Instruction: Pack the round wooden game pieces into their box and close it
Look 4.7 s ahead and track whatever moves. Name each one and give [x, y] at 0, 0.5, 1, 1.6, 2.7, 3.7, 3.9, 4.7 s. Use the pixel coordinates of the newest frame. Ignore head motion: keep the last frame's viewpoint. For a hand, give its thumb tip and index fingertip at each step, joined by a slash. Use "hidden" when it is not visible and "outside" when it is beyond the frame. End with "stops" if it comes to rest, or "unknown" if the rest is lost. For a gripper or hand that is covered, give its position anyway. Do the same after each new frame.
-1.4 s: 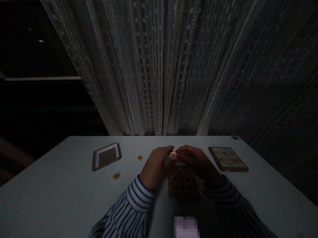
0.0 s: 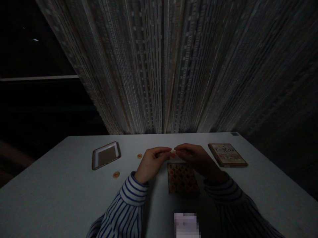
right hand: [176, 152]/[173, 152] [175, 152]/[173, 150] [177, 152]/[173, 150] [177, 152]/[174, 151] [175, 154]/[171, 148] [173, 156]/[170, 151] stops

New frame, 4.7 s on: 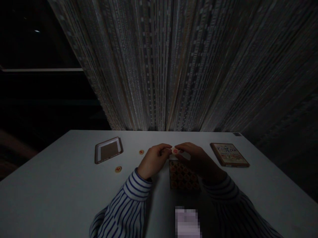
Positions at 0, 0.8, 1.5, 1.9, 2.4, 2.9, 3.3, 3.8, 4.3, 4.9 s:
round wooden game piece with red character: [175, 151] [175, 154] [174, 158] [173, 161] hidden hidden hidden hidden hidden hidden
left hand: [172, 150]/[174, 148] [164, 156]/[166, 151] [164, 161]/[166, 156] [164, 161]/[166, 157] [164, 162]/[166, 158] [164, 162]/[166, 158] [164, 162]/[167, 159] [164, 163]/[166, 159] [165, 163]/[167, 161] [165, 164]/[169, 162]
right hand: [175, 155]/[173, 151] [175, 156]/[174, 153] [175, 160]/[174, 157] [174, 161]/[174, 159] [173, 160]/[176, 164] stops

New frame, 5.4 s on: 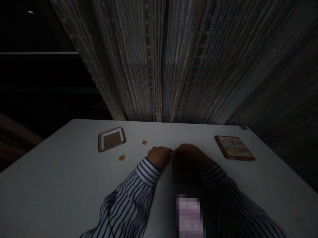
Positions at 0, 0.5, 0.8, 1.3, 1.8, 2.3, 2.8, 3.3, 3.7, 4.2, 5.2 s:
left hand: [169, 155]/[173, 153] [169, 156]/[173, 153] [169, 156]/[173, 153] [169, 156]/[173, 153] [168, 156]/[171, 153] [169, 161]/[169, 155] [172, 176]/[169, 163] [173, 181]/[175, 170] [173, 181]/[176, 172] stops
right hand: [177, 154]/[178, 156] [178, 154]/[177, 156] [177, 154]/[177, 156] [177, 153]/[178, 155] [184, 150]/[181, 148] [199, 159]/[195, 157] [200, 167]/[195, 160] stops

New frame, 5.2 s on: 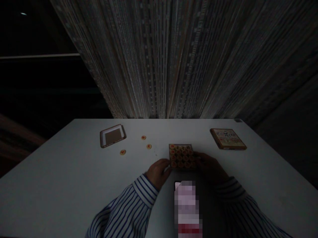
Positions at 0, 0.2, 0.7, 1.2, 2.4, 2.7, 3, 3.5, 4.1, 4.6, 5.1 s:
left hand: [170, 169]/[173, 164] [170, 167]/[173, 164] [166, 166]/[170, 166] [166, 166]/[168, 167] [149, 141]/[150, 143] [144, 145]/[145, 143] [149, 149]/[147, 143] [149, 148]/[148, 145] [149, 145]/[148, 142] [152, 146]/[150, 142] [157, 148]/[153, 145]
right hand: [196, 159]/[190, 152] [197, 159]/[191, 152] [197, 159]/[191, 153] [197, 159]/[191, 152] [180, 139]/[179, 142] [170, 136]/[167, 137] [163, 140]/[161, 139] [163, 143]/[161, 142] [163, 144]/[161, 142] [163, 144]/[161, 142] [165, 146]/[163, 143]

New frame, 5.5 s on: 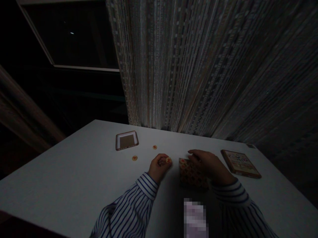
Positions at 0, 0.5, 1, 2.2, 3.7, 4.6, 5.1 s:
round wooden game piece with dark character: [168, 161] [171, 161] [180, 158] [191, 149] [191, 150] [190, 155] [190, 157]
left hand: [174, 163]/[168, 159] [176, 164]/[171, 160] [185, 161]/[180, 157] [193, 148]/[191, 147] [190, 149]/[188, 149] [186, 152]/[187, 152] [182, 154]/[183, 154]

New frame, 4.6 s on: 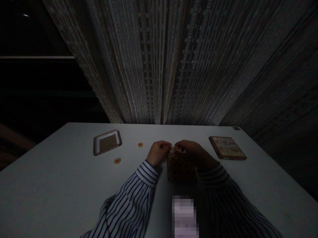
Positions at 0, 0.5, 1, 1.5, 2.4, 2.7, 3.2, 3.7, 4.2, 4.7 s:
left hand: [171, 147]/[172, 147] [168, 149]/[170, 148] [169, 153]/[169, 149] [170, 154]/[169, 150] stops
right hand: [176, 152]/[175, 148] [180, 154]/[176, 150] [180, 154]/[178, 152] [179, 155]/[178, 154] [179, 155]/[178, 155] stops

